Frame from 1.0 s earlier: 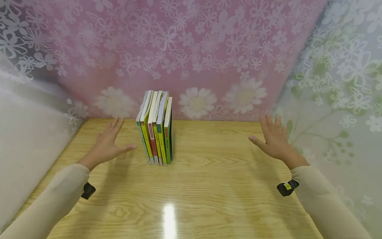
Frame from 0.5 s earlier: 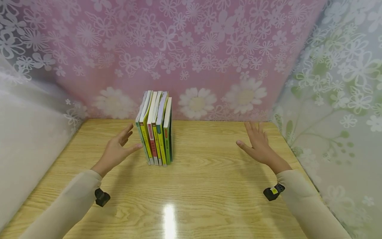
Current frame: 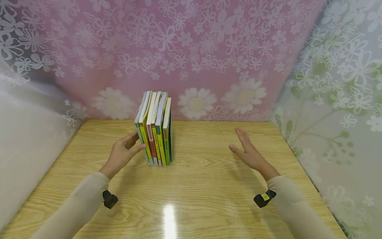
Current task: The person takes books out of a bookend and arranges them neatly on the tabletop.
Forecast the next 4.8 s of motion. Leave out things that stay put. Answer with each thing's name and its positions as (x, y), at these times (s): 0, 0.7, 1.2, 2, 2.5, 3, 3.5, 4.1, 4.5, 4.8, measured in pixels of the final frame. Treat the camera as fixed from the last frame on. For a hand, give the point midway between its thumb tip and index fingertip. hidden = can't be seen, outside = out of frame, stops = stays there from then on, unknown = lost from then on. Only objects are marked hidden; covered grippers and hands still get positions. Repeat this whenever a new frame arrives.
mint green illustrated book: (141, 128) (141, 128) (141, 128) (139, 132) (137, 142) (134, 147) (116, 145) (117, 137) (151, 141) (174, 148)
left hand: (147, 137) (147, 137) (148, 141) (147, 145) (140, 153) (129, 153) (99, 148) (91, 134) (128, 135) (152, 140)
right hand: (236, 136) (226, 146) (221, 148) stops

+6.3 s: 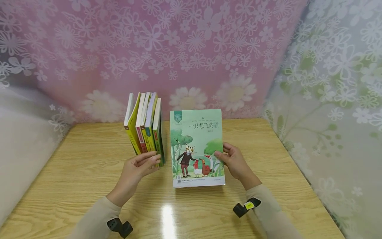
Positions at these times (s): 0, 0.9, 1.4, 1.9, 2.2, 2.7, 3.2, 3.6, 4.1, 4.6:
mint green illustrated book: (197, 148) (189, 144) (190, 147) (191, 147) stops
yellow European folk tales book: (133, 128) (133, 128) (133, 128) (133, 128) (133, 128) (133, 130) (133, 129) (132, 129) (132, 132) (127, 141)
left hand: (160, 154) (132, 142) (137, 141) (137, 142) (139, 144) (142, 143) (142, 143) (142, 143) (140, 146) (127, 154)
right hand: (217, 147) (209, 142) (209, 144) (212, 149) (211, 150) (210, 151) (212, 147) (214, 145) (213, 144) (211, 143)

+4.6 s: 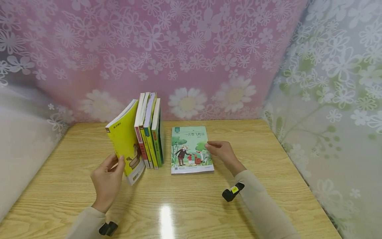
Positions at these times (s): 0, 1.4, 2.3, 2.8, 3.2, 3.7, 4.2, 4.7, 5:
yellow European folk tales book: (127, 141) (103, 158) (154, 155) (173, 156) (184, 155) (189, 155) (191, 156) (196, 155) (197, 152)
left hand: (126, 154) (75, 157) (125, 147) (149, 144) (162, 144) (169, 145) (175, 146) (173, 147) (156, 147)
right hand: (210, 143) (205, 147) (205, 150) (206, 149) (215, 146) (216, 150) (213, 150) (217, 147) (219, 146)

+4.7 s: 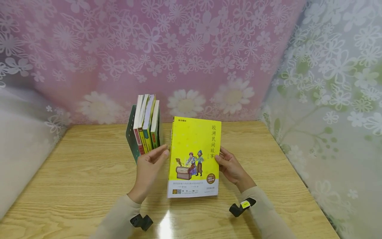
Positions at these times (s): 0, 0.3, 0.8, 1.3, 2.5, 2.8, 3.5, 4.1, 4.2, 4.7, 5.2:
yellow European folk tales book: (195, 157) (198, 153) (192, 147) (188, 149) (188, 147) (188, 147) (187, 147) (191, 148) stops
white and pink Greek myths book: (137, 132) (137, 132) (137, 132) (137, 132) (137, 132) (136, 130) (136, 134) (131, 138) (130, 139) (128, 144) (123, 147)
left hand: (172, 148) (155, 149) (132, 144) (142, 146) (149, 142) (150, 143) (148, 145) (140, 149) (137, 149) (126, 150) (118, 153)
right hand: (216, 149) (218, 147) (215, 140) (209, 139) (210, 141) (210, 144) (210, 144) (210, 144) (210, 144) (211, 144) (215, 143)

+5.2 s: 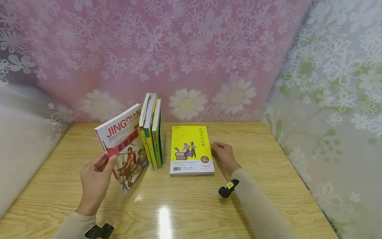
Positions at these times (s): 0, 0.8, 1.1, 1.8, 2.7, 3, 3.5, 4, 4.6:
white and pink Greek myths book: (124, 147) (110, 157) (106, 158) (161, 160) (192, 156) (194, 157) (195, 158) (198, 151) (197, 144)
left hand: (119, 152) (94, 162) (87, 166) (139, 156) (174, 148) (177, 147) (179, 147) (174, 149) (159, 151)
right hand: (216, 143) (215, 141) (215, 142) (212, 144) (219, 153) (216, 154) (217, 154) (218, 150) (217, 144)

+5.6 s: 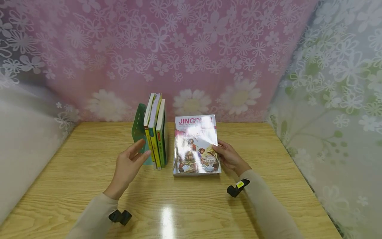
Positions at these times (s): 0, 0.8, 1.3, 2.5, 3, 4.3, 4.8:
yellow book with red and blue illustration: (147, 131) (147, 131) (147, 131) (148, 131) (149, 132) (142, 149) (133, 163)
left hand: (151, 145) (155, 144) (157, 143) (159, 141) (159, 142) (145, 158) (127, 160)
right hand: (216, 142) (213, 143) (215, 148) (214, 152) (215, 151) (221, 144) (219, 143)

